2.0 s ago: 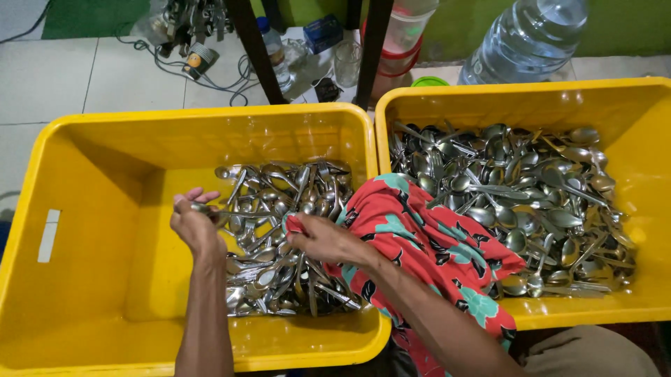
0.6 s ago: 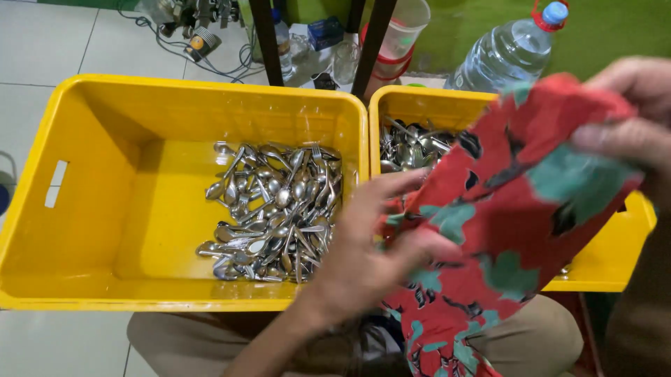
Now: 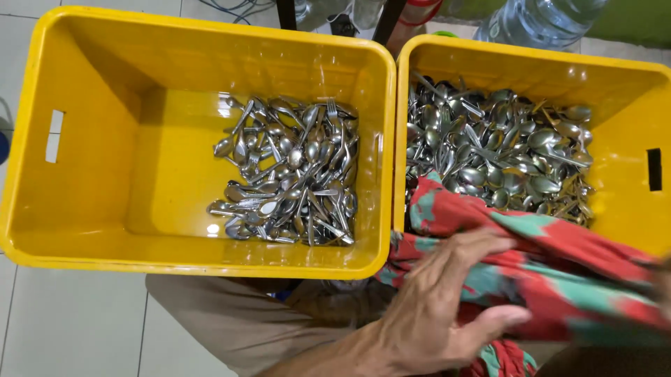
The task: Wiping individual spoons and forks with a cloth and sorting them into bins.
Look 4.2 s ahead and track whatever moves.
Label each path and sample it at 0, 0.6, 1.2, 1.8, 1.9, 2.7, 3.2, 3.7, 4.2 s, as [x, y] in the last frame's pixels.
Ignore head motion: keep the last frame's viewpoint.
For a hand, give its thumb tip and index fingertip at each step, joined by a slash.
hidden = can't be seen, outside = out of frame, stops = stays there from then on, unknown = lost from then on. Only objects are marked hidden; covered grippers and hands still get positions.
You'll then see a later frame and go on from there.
red floral cloth: [529, 262] [455, 238] [472, 242] [452, 243] [447, 239] [419, 230] [412, 227] [418, 228] [427, 238]
steel spoon: hidden hidden hidden hidden [314, 148] [276, 185] [279, 165] [285, 177] [283, 125]
left hand: [523, 320]/[515, 252] [316, 177]/[309, 175] [308, 165]/[296, 167] [287, 173]/[284, 191] [273, 173]/[280, 194] [253, 186]/[256, 195] [273, 146]/[272, 163] [267, 143]/[270, 163] [260, 123]/[285, 135]
right hand: [580, 79]/[567, 87] [382, 136]/[376, 130] [402, 139]/[388, 131] [309, 172]/[308, 168] [301, 166]/[299, 165] [316, 156]/[314, 153] [286, 181]/[289, 178] [286, 194]/[291, 188] [299, 170]/[305, 172]

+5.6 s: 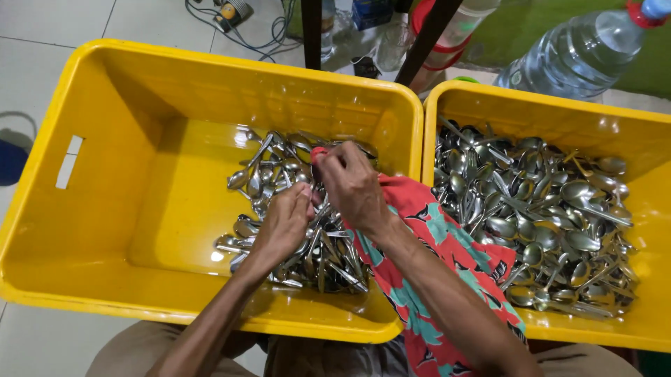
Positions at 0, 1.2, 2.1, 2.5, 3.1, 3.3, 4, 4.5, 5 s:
red floral cloth: [435, 257] [444, 262] [438, 264] [433, 257] [425, 261] [425, 260] [448, 267] [435, 268] [447, 269]
steel spoon: [316, 192] [322, 190] [308, 225] [287, 195] [293, 191] [293, 193] [353, 132] [259, 172] [317, 197]
left hand: [300, 192]/[316, 203] [310, 207]/[319, 209] [290, 168]/[312, 167] [277, 165]/[297, 155] [271, 156]/[288, 163] [268, 149]/[285, 160] [332, 224]/[339, 211] [252, 169]/[284, 177] [301, 207]/[317, 212]
right hand: [321, 161]/[324, 165] [338, 156]/[330, 147] [314, 197]/[309, 194] [294, 210]/[289, 211] [304, 202]/[293, 198] [304, 204]/[298, 209] [356, 170]/[346, 163] [300, 215]/[297, 224] [318, 180]/[322, 183]

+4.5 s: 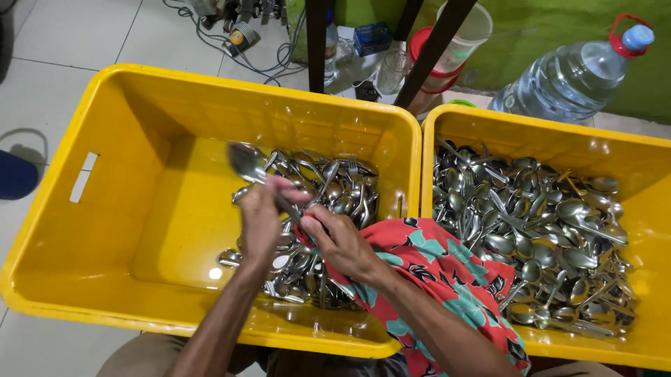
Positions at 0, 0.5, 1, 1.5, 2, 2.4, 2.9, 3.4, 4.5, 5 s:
red floral cloth: [435, 278] [447, 278] [447, 278] [440, 276] [439, 272] [440, 284] [408, 288] [425, 262] [422, 310] [448, 259]
steel spoon: [267, 183] [321, 209] [309, 200] [337, 217] [295, 193] [319, 145] [586, 205] hidden hidden hidden
left hand: [262, 179]/[292, 187] [307, 217]/[322, 222] [303, 216]/[313, 212] [325, 219]/[332, 212] [276, 180]/[300, 175] [249, 119]/[276, 91] [308, 209]/[322, 223] [320, 215]/[327, 209] [370, 244]/[370, 250] [406, 266]/[417, 224]
right hand: [306, 225]/[303, 233] [324, 191]/[328, 194] [346, 174]/[346, 180] [333, 190]/[333, 186] [302, 218]/[288, 208] [310, 217]/[295, 217] [360, 195]/[340, 176] [474, 201]/[470, 189] [417, 317]/[376, 256] [492, 194]/[427, 189]

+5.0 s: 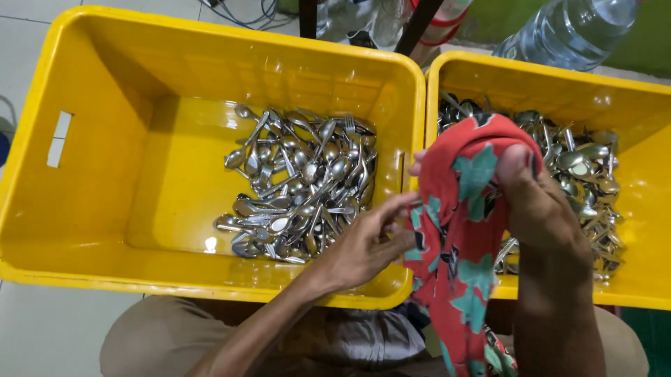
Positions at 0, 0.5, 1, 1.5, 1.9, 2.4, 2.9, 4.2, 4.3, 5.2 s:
red floral cloth: [461, 230] [426, 227] [415, 228] [477, 275] [544, 274] [437, 240] [447, 244] [417, 234] [417, 232] [426, 234]
wide steel spoon: hidden hidden hidden hidden hidden hidden [273, 143] [300, 181] [299, 176] [281, 149]
left hand: [413, 239]/[423, 196] [325, 172]/[351, 184] [264, 153]/[276, 157] [446, 231]/[459, 231] [319, 144]/[324, 139] [305, 190]/[287, 193] [274, 164]/[272, 165] [286, 164]/[290, 176] [276, 152]/[282, 167] [297, 162]/[316, 160]
right hand: [522, 157]/[440, 156] [443, 203]/[417, 164] [454, 197]/[431, 181] [494, 227]/[445, 173] [557, 195]/[554, 161] [360, 146]/[351, 150] [364, 143]/[362, 141] [315, 186]/[315, 178] [321, 187]/[320, 179] [313, 191]/[318, 181]

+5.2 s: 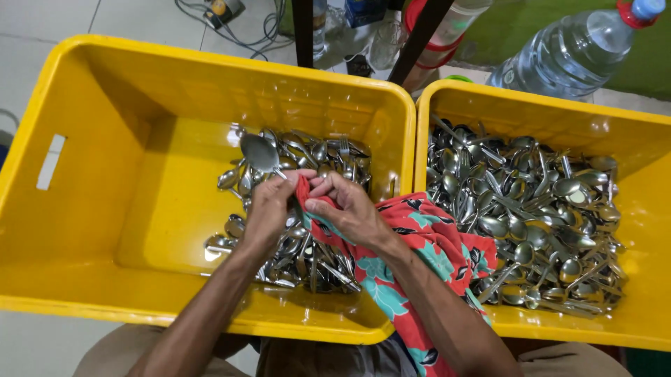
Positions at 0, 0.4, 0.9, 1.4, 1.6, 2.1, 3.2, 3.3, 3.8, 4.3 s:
wide steel spoon: [275, 168] [288, 173] [309, 200] [306, 195] [310, 190] [316, 194] [291, 187] [309, 190] [282, 176] [322, 194]
left hand: [291, 181]/[310, 179] [279, 186]/[295, 186] [301, 210]/[314, 218] [292, 205]/[305, 208] [299, 208]/[312, 211] [302, 211]/[309, 204] [274, 174]/[281, 165] [283, 176]/[286, 169] [302, 184]/[314, 184] [305, 209]/[318, 225]
right hand: [305, 211]/[311, 200] [338, 166]/[337, 159] [321, 178]/[323, 183] [354, 159]/[354, 159] [312, 184]/[314, 189] [316, 177]/[324, 171] [313, 189]/[307, 200] [327, 180]/[316, 188] [310, 204]/[314, 223] [347, 148]/[335, 183]

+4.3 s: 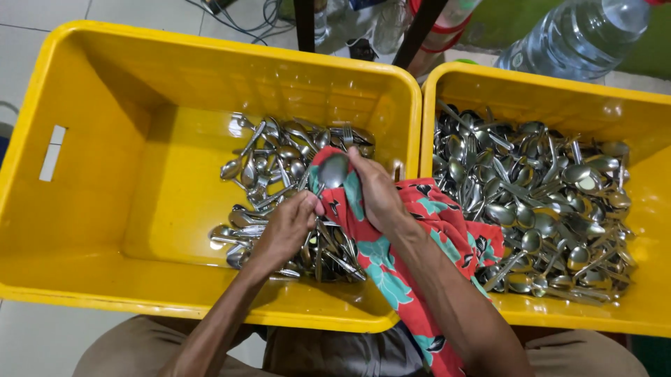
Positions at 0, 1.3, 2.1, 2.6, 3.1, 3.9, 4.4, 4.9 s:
red floral cloth: [419, 246] [424, 252] [427, 239] [440, 244] [430, 249] stops
wide steel spoon: [324, 184] hidden [479, 63] stops
steel spoon: hidden hidden hidden hidden [280, 183] [318, 195] [310, 188] [310, 192]
left hand: [307, 198]/[321, 214] [277, 215]/[275, 204] [299, 182]/[287, 175] [270, 184]/[261, 185] [259, 209]/[265, 212] [309, 209]/[317, 217] [287, 207]/[297, 214] [301, 212]/[311, 218]
right hand: [348, 135]/[337, 171] [409, 123]/[366, 125] [353, 178]/[351, 134] [362, 144]/[347, 147] [353, 163]/[350, 158] [334, 171]/[333, 171] [366, 151]/[357, 150] [322, 174]/[317, 159]

